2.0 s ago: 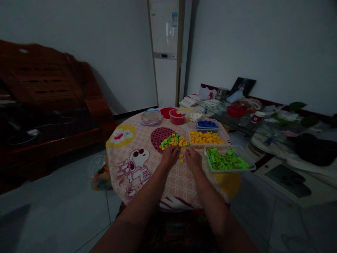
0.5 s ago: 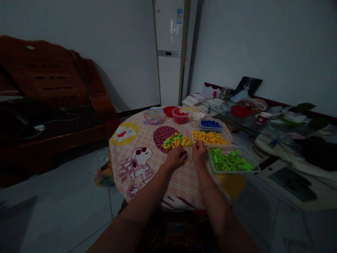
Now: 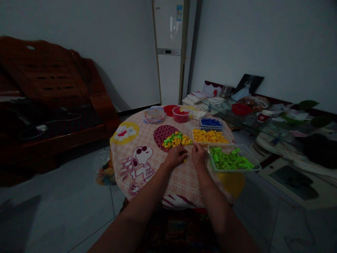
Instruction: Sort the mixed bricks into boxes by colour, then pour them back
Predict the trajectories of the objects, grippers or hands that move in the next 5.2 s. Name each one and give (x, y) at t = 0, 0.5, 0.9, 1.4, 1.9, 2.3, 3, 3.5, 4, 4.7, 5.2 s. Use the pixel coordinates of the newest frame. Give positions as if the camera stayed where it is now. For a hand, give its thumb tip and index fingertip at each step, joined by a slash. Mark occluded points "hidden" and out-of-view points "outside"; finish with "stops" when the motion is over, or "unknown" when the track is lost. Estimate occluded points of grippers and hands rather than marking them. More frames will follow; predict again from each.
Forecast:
left hand: (186, 155)/(187, 153) (181, 149)/(183, 149) (180, 148)/(183, 148) (181, 148)/(183, 149) (179, 148)/(183, 148) (179, 148)/(183, 148) (175, 147)/(179, 145) (165, 145)/(167, 139) (171, 147)/(173, 143) (173, 148)/(177, 144) (176, 148)/(179, 145)
right hand: (194, 147)/(191, 144) (185, 152)/(184, 153) (183, 159)/(182, 157) (193, 145)/(193, 142) (191, 147)/(188, 146) (181, 152)/(181, 152) (199, 143)/(198, 137) (197, 149)/(195, 147) (196, 151)/(197, 149) (183, 150)/(181, 148) (180, 152)/(178, 151)

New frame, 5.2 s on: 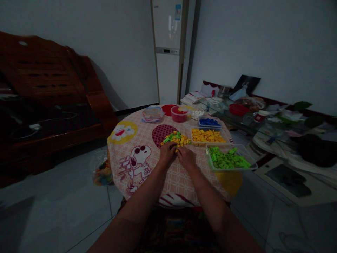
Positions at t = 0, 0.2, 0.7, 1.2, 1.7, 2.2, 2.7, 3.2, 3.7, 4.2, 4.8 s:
left hand: (174, 147)/(177, 145) (175, 148)/(178, 145) (175, 150)/(179, 146) (175, 150)/(179, 147) (179, 150)/(182, 148) (183, 153)/(184, 150) (183, 153)/(184, 150) (181, 152)/(183, 150) stops
right hand: (178, 152)/(176, 150) (182, 150)/(179, 148) (198, 140)/(199, 133) (188, 147)/(186, 145) (185, 149)/(185, 149) (186, 151)/(183, 150) (186, 151)/(185, 149) (192, 144)/(190, 141) (184, 151)/(182, 153) (184, 153)/(181, 152) (182, 153)/(181, 151)

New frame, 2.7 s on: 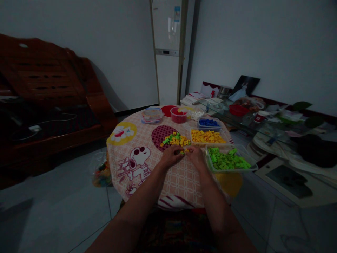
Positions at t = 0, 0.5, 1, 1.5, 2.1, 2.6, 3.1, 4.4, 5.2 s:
left hand: (183, 154)/(184, 151) (181, 153)/(183, 151) (177, 153)/(183, 150) (182, 152)/(182, 150) (179, 152)/(181, 150) stops
right hand: (186, 152)/(185, 150) (192, 144)/(190, 142) (184, 152)/(182, 154) (183, 154)/(181, 153) (182, 154)/(181, 152) (187, 149)/(186, 145) (191, 146)/(189, 142) (181, 151)/(180, 143) (188, 144)/(190, 136)

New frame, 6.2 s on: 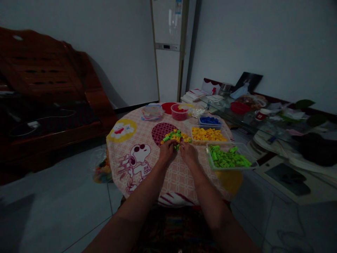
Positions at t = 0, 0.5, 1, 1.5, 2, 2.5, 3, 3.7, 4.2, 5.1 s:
right hand: (181, 148)/(179, 145) (180, 145)/(179, 143) (192, 144)/(192, 143) (204, 145)/(202, 144) (178, 151)/(177, 148) (179, 148)/(179, 148) (207, 143)/(205, 143) (178, 151)/(177, 148) (177, 150)/(177, 150) (212, 145)/(210, 144)

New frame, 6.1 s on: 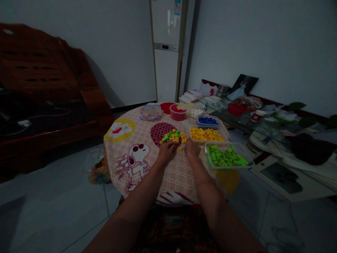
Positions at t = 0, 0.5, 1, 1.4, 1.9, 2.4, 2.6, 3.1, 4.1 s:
right hand: (190, 143)/(187, 143) (188, 144)/(188, 143) (188, 148)/(188, 146) (210, 143)/(209, 141) (189, 152)/(187, 151) (183, 149)/(183, 146) (183, 149)/(184, 149) (194, 139)/(193, 135) (187, 143)/(187, 142)

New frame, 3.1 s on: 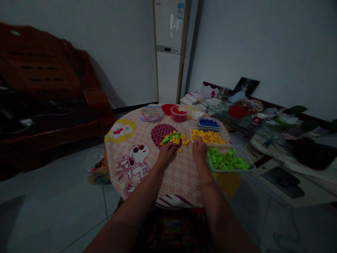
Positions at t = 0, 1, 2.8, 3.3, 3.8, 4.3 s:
right hand: (195, 141)/(194, 137) (188, 144)/(188, 144) (207, 136)/(205, 133) (198, 135)/(194, 133) (199, 135)/(195, 134) (183, 144)/(186, 142)

